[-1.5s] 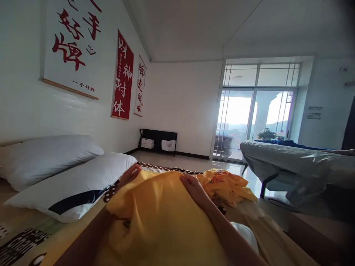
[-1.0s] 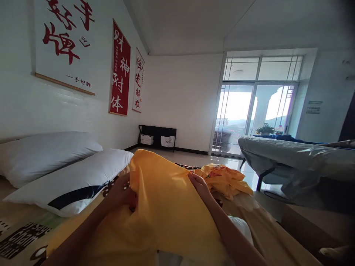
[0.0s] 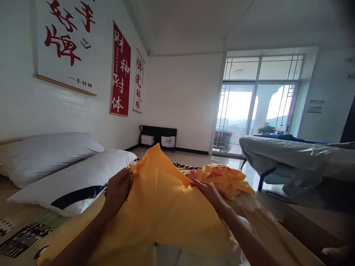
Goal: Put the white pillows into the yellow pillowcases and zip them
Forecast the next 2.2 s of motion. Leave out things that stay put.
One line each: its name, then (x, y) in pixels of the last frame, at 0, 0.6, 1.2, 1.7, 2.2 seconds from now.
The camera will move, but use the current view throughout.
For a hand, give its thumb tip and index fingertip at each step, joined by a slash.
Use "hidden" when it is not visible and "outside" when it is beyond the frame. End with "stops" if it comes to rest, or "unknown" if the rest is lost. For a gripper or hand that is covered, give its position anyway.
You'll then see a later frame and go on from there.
yellow pillowcase: (158, 207) (159, 206) (157, 211) (145, 200) (139, 198)
white pillow: (194, 256) (194, 256) (194, 256) (208, 251) (220, 245)
left hand: (132, 173)/(133, 180) (127, 171)/(128, 167) (139, 177)/(136, 182) (123, 167)/(122, 168) (128, 168)/(125, 167)
right hand: (192, 190)/(191, 189) (182, 184)/(184, 190) (194, 190)/(192, 195) unknown

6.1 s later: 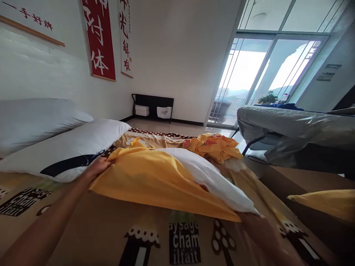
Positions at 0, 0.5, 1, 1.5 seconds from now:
yellow pillowcase: (142, 193) (142, 196) (148, 203) (147, 200)
white pillow: (208, 176) (204, 184) stops
right hand: (246, 215)/(232, 210) (203, 205)/(195, 199) (171, 200)/(178, 204) (175, 205)/(182, 205)

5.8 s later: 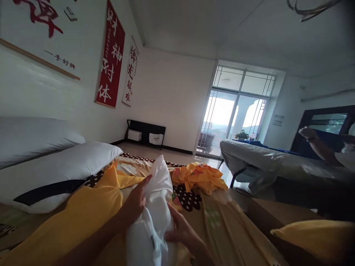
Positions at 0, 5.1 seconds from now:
yellow pillowcase: (89, 214) (148, 208)
white pillow: (154, 214) (156, 169)
left hand: (142, 199)/(150, 175) (125, 148)/(122, 155)
right hand: (165, 243)/(161, 204) (199, 210)/(198, 216)

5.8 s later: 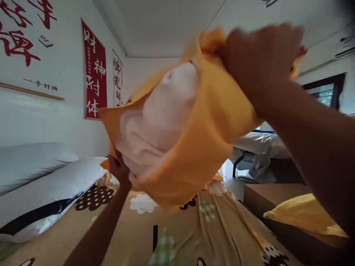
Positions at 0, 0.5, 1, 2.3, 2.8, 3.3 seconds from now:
yellow pillowcase: (200, 133) (201, 183) (190, 155) (188, 249) (189, 254) (183, 256)
white pillow: (158, 126) (174, 187) (163, 168) (188, 201) (180, 195) (190, 208)
left hand: (119, 147)/(122, 149) (157, 184)/(155, 180) (150, 154)/(144, 143) (160, 201)/(160, 204) (152, 201)/(155, 196) (164, 200)/(154, 208)

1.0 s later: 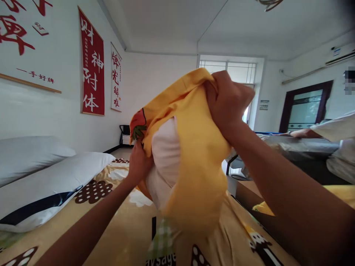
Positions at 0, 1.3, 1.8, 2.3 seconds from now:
yellow pillowcase: (191, 151) (186, 237) (187, 240) (181, 242)
white pillow: (165, 163) (186, 195) (179, 189) (188, 200)
left hand: (153, 150)/(146, 139) (160, 195)/(159, 197) (152, 194)/(155, 190) (164, 194)/(154, 201)
right hand: (206, 81)/(208, 88) (222, 213)/(230, 229) (217, 198)/(235, 206) (228, 215)/(244, 226)

